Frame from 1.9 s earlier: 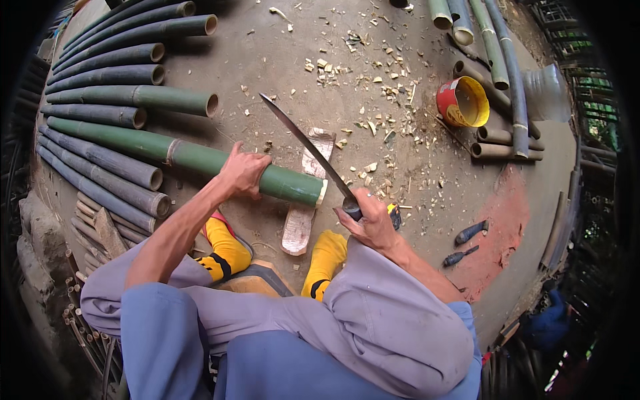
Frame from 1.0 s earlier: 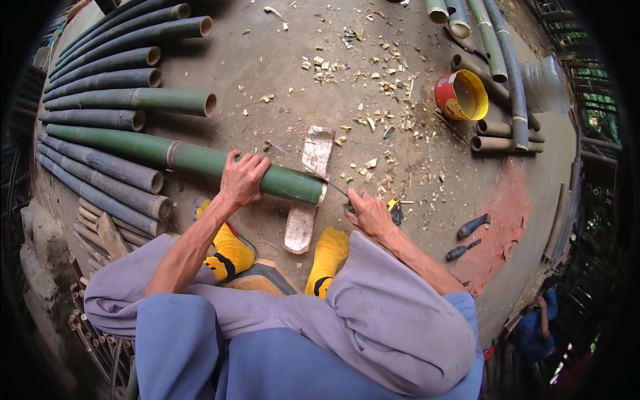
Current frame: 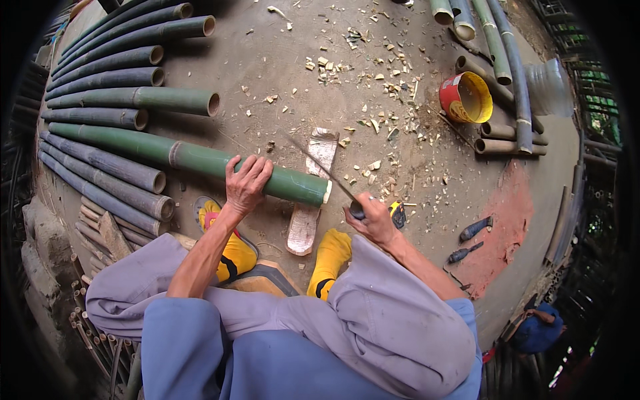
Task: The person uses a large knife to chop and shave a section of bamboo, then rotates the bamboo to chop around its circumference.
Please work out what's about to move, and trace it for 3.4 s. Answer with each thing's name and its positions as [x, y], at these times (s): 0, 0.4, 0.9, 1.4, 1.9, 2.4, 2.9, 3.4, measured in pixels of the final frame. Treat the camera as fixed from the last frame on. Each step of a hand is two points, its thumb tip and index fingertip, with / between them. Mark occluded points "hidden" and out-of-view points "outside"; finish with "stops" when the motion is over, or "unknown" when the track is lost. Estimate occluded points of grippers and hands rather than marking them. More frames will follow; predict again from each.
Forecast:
large knife: [328, 173] [331, 159] [324, 161] [334, 168] stops
long green bamboo pole: [177, 154] [176, 155] [172, 155] [184, 184] [189, 170] [261, 96] [315, 113] [287, 163]
left hand: [262, 180]/[270, 164] [245, 195]/[254, 164] [175, 149]/[178, 156] [184, 187]/[196, 172] [220, 177]/[233, 167] [347, 201]/[347, 181] [397, 278]/[395, 236] [339, 212]/[347, 198]
right hand: [346, 214]/[357, 202] [352, 202]/[361, 173] [346, 199]/[358, 170] [327, 252]/[323, 211] [427, 257]/[437, 231] [431, 314]/[450, 298] [422, 349]/[441, 341] [470, 289]/[489, 280]

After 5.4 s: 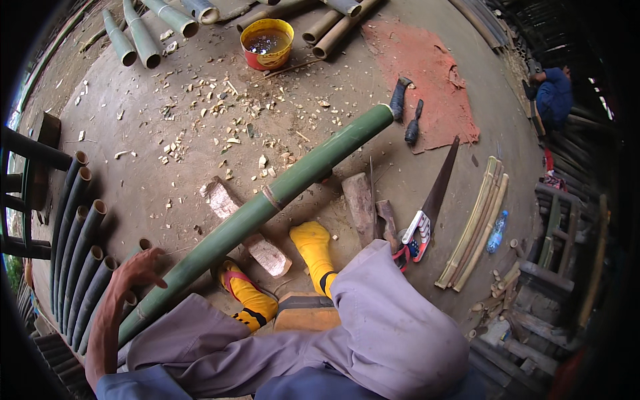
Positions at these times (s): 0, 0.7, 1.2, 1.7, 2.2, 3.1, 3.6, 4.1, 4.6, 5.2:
large knife: [373, 205] [401, 202] [402, 208] [392, 196] [357, 172] [304, 163] [311, 164] [293, 175] [282, 181] [284, 173]
long green bamboo pole: [228, 236] [272, 173] [277, 171] [273, 182] [255, 214] [252, 220] [252, 220] [251, 220] [254, 217] [255, 214]
left hand: [166, 287]/[163, 251] [231, 243]/[219, 216] [233, 234]/[220, 203] [231, 245]/[212, 212] [206, 280]/[196, 254] [204, 275]/[189, 260] [205, 275]/[188, 259] [203, 277]/[187, 261] [207, 275]/[193, 256] [208, 273]/[196, 259]
right hand: [377, 257]/[383, 249] [369, 255]/[378, 247] [370, 255]/[381, 246] [366, 248]/[377, 238] [354, 232]/[364, 223] [334, 186]/[334, 191] [333, 197]/[332, 206] [321, 215]/[321, 209] [306, 229]/[306, 196] [317, 223]/[315, 191]

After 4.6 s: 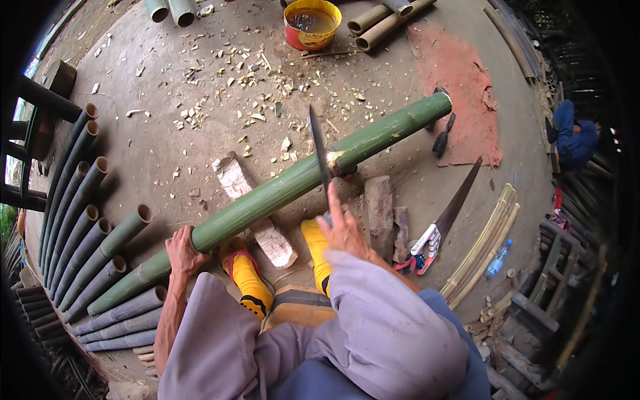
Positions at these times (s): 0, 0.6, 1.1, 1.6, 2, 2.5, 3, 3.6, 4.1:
large knife: [324, 170] [329, 162] [362, 153] [343, 149] [310, 176] [362, 151] [376, 143] [365, 149] [370, 146]
right hand: [321, 222]/[329, 188] [333, 218]/[340, 185] [338, 204]/[351, 171] [338, 209]/[346, 174] [329, 221]/[334, 187] [342, 203]/[352, 170] [350, 196]/[365, 163] stops

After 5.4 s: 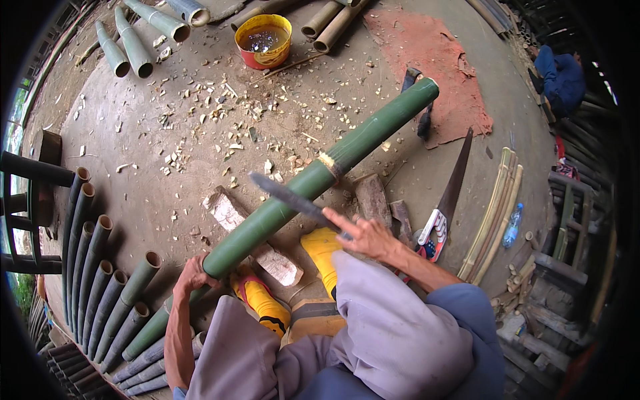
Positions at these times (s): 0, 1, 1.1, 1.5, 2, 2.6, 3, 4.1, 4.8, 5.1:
large knife: [304, 206] [363, 149] [309, 207] [359, 149] [331, 172] [381, 136] [372, 148] [354, 154] [297, 178] [248, 224]
long green bamboo pole: [271, 217] [278, 213] [273, 213] [277, 210] [276, 212] [276, 209] [271, 207] [235, 216] [250, 205] [252, 200]
left hand: [217, 283]/[212, 262] [228, 271]/[214, 251] [226, 277]/[214, 255] [224, 279]/[216, 255] [221, 283]/[220, 256] [220, 281]/[222, 257] [222, 270]/[208, 246] [195, 287]/[181, 266] [205, 277]/[187, 253] [203, 275]/[189, 259]
right hand: [345, 215]/[344, 180] [362, 201]/[369, 164] [351, 230]/[344, 195] [349, 211]/[354, 174] [351, 207]/[358, 172] [374, 178]/[390, 148] [365, 200]/[382, 168] [350, 216]/[363, 182] [314, 237]/[314, 202] [293, 253]/[271, 228]

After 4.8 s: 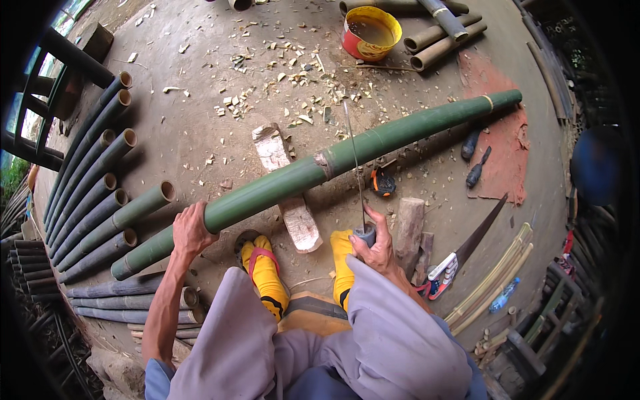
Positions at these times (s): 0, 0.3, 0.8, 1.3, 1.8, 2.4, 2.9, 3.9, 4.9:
large knife: [358, 175] [289, 199] [376, 151] [338, 157] [295, 198] [336, 154] [299, 200] [340, 150] [305, 186]
long green bamboo pole: [293, 180] [296, 176] [302, 178] [306, 177] [306, 178] [309, 173] [312, 173] [311, 170] [322, 165]
left hand: [217, 233]/[208, 203] [214, 231]/[207, 209] [221, 234]/[213, 211] [223, 236]/[217, 209] [221, 240]/[216, 214] [223, 234]/[217, 206] [223, 237]/[216, 213] [220, 240]/[215, 215] [226, 236]/[219, 208]
right hand: [351, 237]/[365, 204] [321, 244]/[312, 212] [348, 202]/[365, 169] [343, 209]/[348, 177] [330, 221]/[333, 186] [341, 207]/[352, 172] [334, 222]/[340, 188] [337, 202]/[351, 169] [342, 212]/[346, 177]

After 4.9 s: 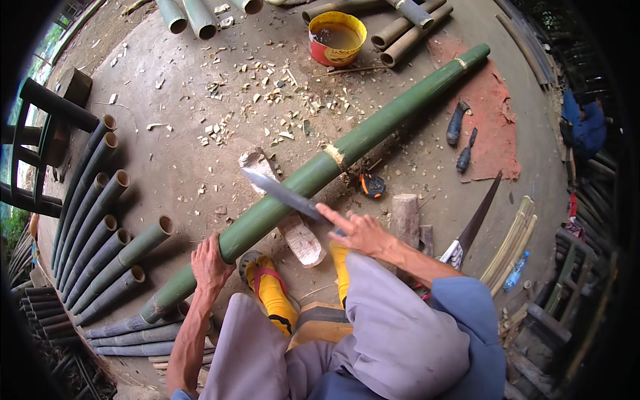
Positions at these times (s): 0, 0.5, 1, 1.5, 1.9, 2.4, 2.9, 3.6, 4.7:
large knife: [295, 201] [314, 194] [331, 156] [363, 137] [340, 158] [377, 126] [337, 157] [282, 200] [358, 138]
left hand: [229, 260]/[217, 235] [225, 261]/[215, 239] [232, 266]/[222, 238] [233, 268]/[222, 240] [230, 267]/[224, 241] [227, 266]/[229, 242] [221, 265]/[233, 247] [237, 265]/[230, 232] [234, 265]/[221, 237]
right hand: [335, 221]/[333, 186] [343, 234]/[338, 194] [338, 206]/[346, 169] [367, 173]/[377, 142] [353, 196]/[357, 160] [369, 165]/[381, 140] [351, 193]/[357, 161] [317, 241]/[310, 207] [367, 154]/[367, 162]

